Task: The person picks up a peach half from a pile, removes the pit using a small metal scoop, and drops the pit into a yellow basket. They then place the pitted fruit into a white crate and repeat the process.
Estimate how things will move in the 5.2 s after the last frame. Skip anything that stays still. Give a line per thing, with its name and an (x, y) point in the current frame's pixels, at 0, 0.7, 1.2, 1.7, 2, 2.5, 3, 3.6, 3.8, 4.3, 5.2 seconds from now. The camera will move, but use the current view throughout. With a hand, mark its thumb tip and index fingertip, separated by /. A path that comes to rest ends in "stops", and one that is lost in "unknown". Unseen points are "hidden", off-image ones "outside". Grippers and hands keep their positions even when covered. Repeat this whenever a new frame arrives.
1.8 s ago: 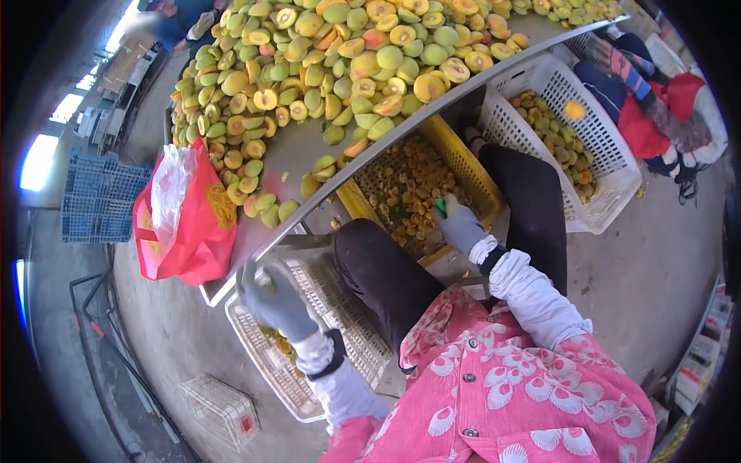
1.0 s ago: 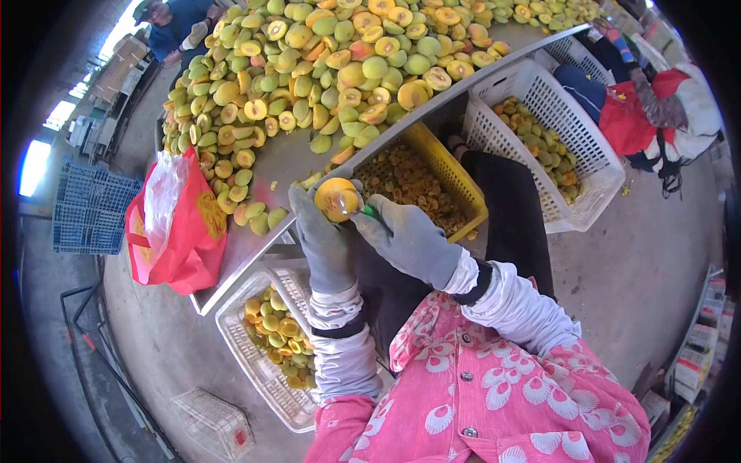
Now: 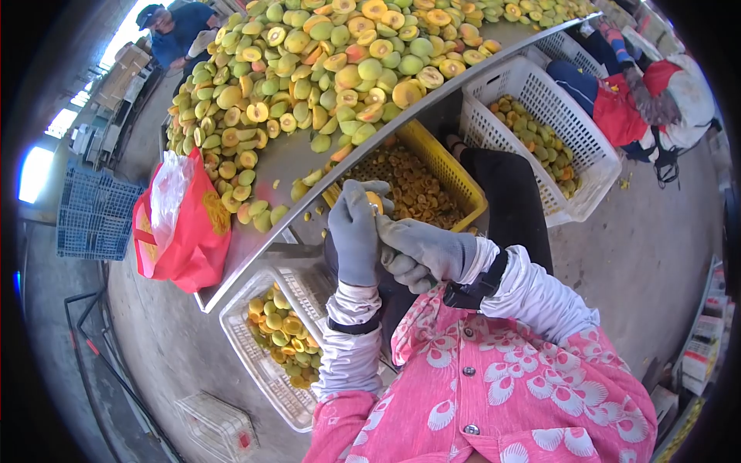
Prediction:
green-handled metal pitting scoop: (379, 216) (391, 189) (357, 218) (408, 205) (406, 203) (415, 193) (364, 187) (362, 205) (361, 210) (367, 205) (385, 184)
yellow peach half: (373, 203) (332, 214) (362, 212) (311, 231) hidden hidden hidden hidden hidden hidden hidden
yellow peach half: (257, 112) (257, 112) (257, 112) (257, 112) (257, 112) (251, 117) (351, 170) (347, 187) (343, 190) (366, 188) (359, 187)
left hand: (353, 182)/(381, 189) (306, 194)/(318, 179) (333, 195)/(370, 194) (308, 231)/(300, 221) (263, 215)/(256, 203) (268, 127)/(261, 113) (317, 150)/(353, 148) (307, 172)/(345, 162) (303, 174)/(337, 162) (349, 155)/(372, 167) (338, 167)/(353, 163)
right hand: (381, 214)/(390, 258) (387, 196)/(396, 226) (363, 226)/(383, 261) (401, 209)/(410, 221) (401, 208)/(406, 213) (407, 200)/(410, 206) (359, 198)/(366, 191) (355, 219)/(367, 202) (353, 221)/(364, 202) (356, 209)/(369, 246) (381, 195)/(391, 187)

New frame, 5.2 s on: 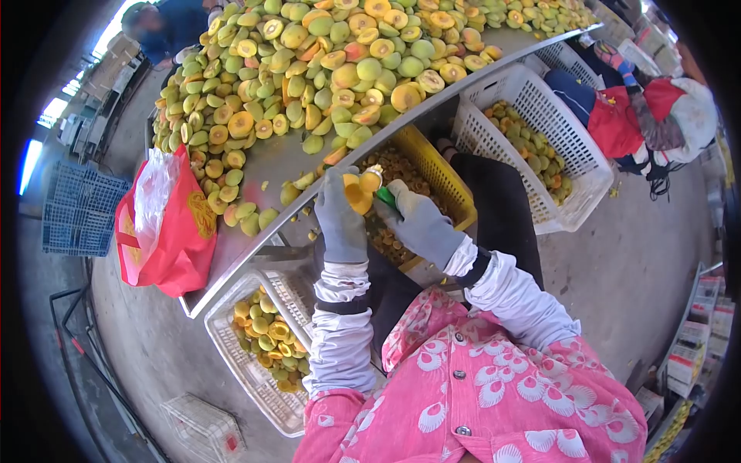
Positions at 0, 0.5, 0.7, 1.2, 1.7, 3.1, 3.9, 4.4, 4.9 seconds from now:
green-handled metal pitting scoop: (383, 193) (415, 199) (393, 211) (381, 183) (353, 215) (362, 240) (394, 205) (392, 190) (414, 204)
yellow peach half: (355, 194) (260, 295) hidden hidden hidden hidden hidden hidden hidden
large yellow peach half: (240, 124) (240, 124) (240, 124) (262, 129) (330, 203) (359, 216) (351, 199) (337, 224) hidden
yellow peach half: hidden hidden hidden hidden (243, 191) (243, 191) (243, 191) (243, 191) (248, 172)
left hand: (335, 174)/(351, 170) (264, 275)/(258, 274) (234, 208)/(220, 200) (263, 122)/(259, 125) (321, 191)/(318, 170) (331, 195)/(363, 194) (325, 189)/(352, 178) (329, 215)/(330, 218) (254, 178)/(237, 174)
right hand: (379, 205)/(389, 196) (407, 205)/(418, 203) (390, 213)/(398, 213) (381, 192)/(383, 189) (353, 228)/(365, 219) (357, 247)/(378, 278) (394, 218)/(400, 245) (394, 203)/(403, 198) (410, 207)/(415, 205)

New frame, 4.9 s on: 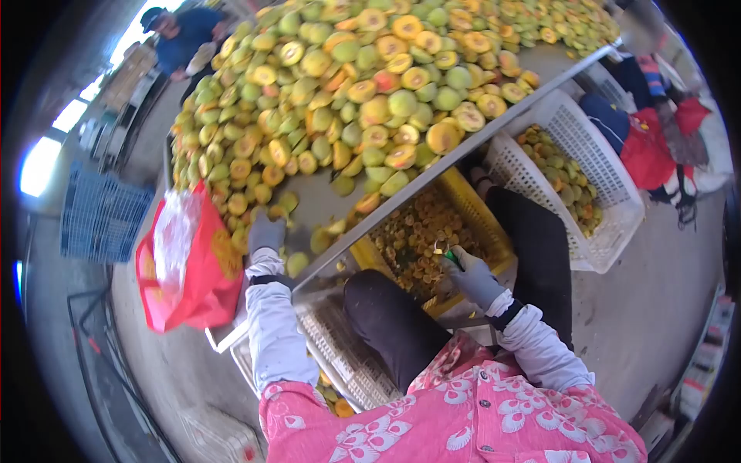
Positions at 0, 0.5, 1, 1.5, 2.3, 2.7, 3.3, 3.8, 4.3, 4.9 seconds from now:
green-handled metal pitting scoop: (449, 256) (425, 248) (464, 276) (463, 298) (434, 289) (422, 258) (405, 264) (454, 267) (468, 258) (464, 265)
yellow peach half: (274, 214) (434, 244) (519, 326) (511, 339) (454, 308) (403, 296) (370, 347) hidden hidden hidden
left hand: (280, 218)/(262, 211) (409, 217)/(413, 197) (437, 249)/(465, 237) (449, 250)/(469, 242) (405, 240)/(442, 241) (380, 247)/(391, 243) (342, 307)/(343, 292) (286, 354)/(279, 343) (481, 314)/(476, 308) (506, 329)/(506, 320)
right hand: (446, 260)/(450, 255) (419, 265)/(431, 259) (455, 288)/(462, 282) (451, 309)/(439, 314) (438, 297)/(440, 333) (419, 275)/(432, 265) (416, 277)/(418, 269) (461, 276)/(466, 272) (473, 266)/(476, 257) (462, 266)/(471, 261)

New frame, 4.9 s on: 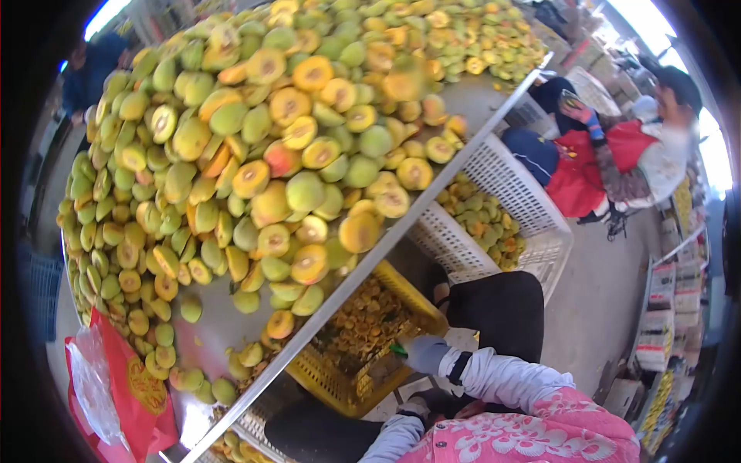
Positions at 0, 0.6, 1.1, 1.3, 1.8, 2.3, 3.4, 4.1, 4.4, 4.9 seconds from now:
green-handled metal pitting scoop: (397, 350) (392, 367) (381, 242) (364, 164) (315, 167) (251, 237) (337, 401) outside outside outside
orange-yellow peach half: hidden hidden hidden hidden hidden hidden (289, 389) outside outside outside
left hand: (453, 394)/(450, 384) (457, 403)/(450, 394) (444, 393)/(437, 384) (442, 385)/(435, 377) (432, 385)/(427, 374) (282, 353)/(287, 338) (291, 399)/(264, 358) outside outside outside
right hand: (396, 352)/(403, 342) (392, 383)/(396, 369) (370, 256)/(374, 238) (352, 174)/(358, 156) (307, 182)/(308, 155) (255, 251)/(254, 222) (347, 419)/(346, 406) outside/(376, 462) outside outside

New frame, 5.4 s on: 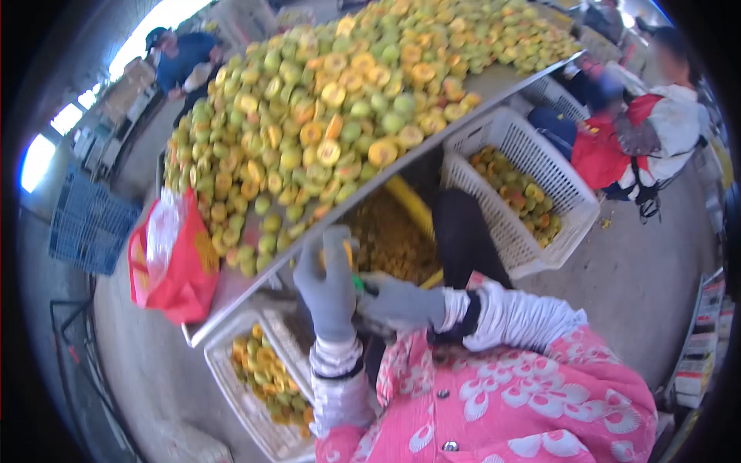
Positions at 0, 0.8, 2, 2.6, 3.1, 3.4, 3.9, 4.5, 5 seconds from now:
green-handled metal pitting scoop: (358, 284) (362, 260) (366, 262) (397, 258) (351, 260) (369, 268) (359, 275) (359, 284) (355, 273)
orange-yellow peach half: (346, 253) (359, 249) (343, 271) hidden hidden hidden hidden hidden hidden
greenish-yellow peach half: hidden hidden hidden hidden (318, 253) (345, 261) (342, 268) (349, 269) (355, 262)
left hand: (329, 236)/(340, 232) (334, 226)/(365, 233) (327, 260)/(330, 261) (269, 237)/(258, 230) (317, 243)/(323, 231) (348, 250)/(347, 237) (309, 261)/(338, 243) (328, 244)/(352, 248) (336, 240)/(366, 245)
right hand: (346, 292)/(345, 303) (370, 273)/(380, 289) (368, 269)/(375, 265) (392, 269)/(396, 264) (344, 268)/(354, 265) (363, 278)/(376, 273) (356, 285)/(364, 274) (354, 298)/(368, 317) (357, 280)/(371, 300)

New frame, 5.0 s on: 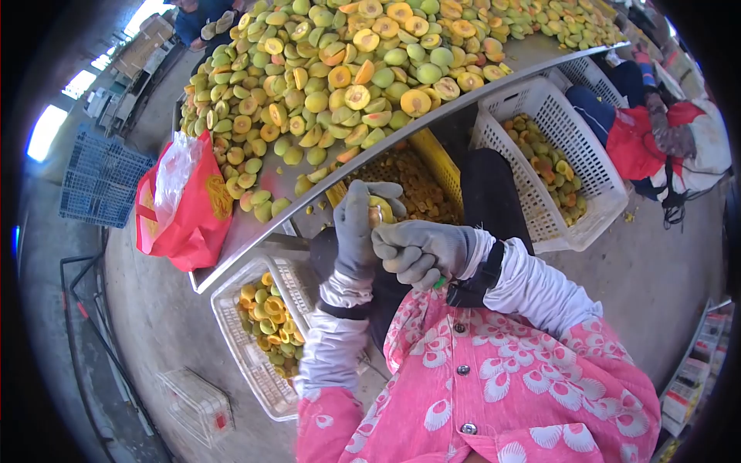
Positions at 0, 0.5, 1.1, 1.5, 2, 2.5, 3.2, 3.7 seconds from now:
green-handled metal pitting scoop: (380, 222) (401, 205) (422, 209) (426, 210) (355, 206) (356, 265) (376, 203) (413, 190)
greenish-yellow peach half: (380, 211) (361, 204) (265, 294) hidden hidden hidden hidden hidden
yellow peach half: hidden hidden hidden (283, 144) (322, 193) (335, 259) (378, 198) (366, 192)
left hand: (362, 184)/(394, 193) (352, 188)/(359, 183) (269, 281)/(266, 280) (298, 160)/(289, 147) (302, 184)/(323, 171) (286, 260)/(329, 233) (353, 171)/(389, 193) (341, 176)/(372, 180)
right hand: (381, 231)/(394, 254) (387, 216)/(396, 223) (418, 212)/(428, 209) (418, 221)/(428, 212) (350, 218)/(362, 215) (347, 279)/(354, 255) (380, 209)/(397, 245) (402, 196)/(405, 209)

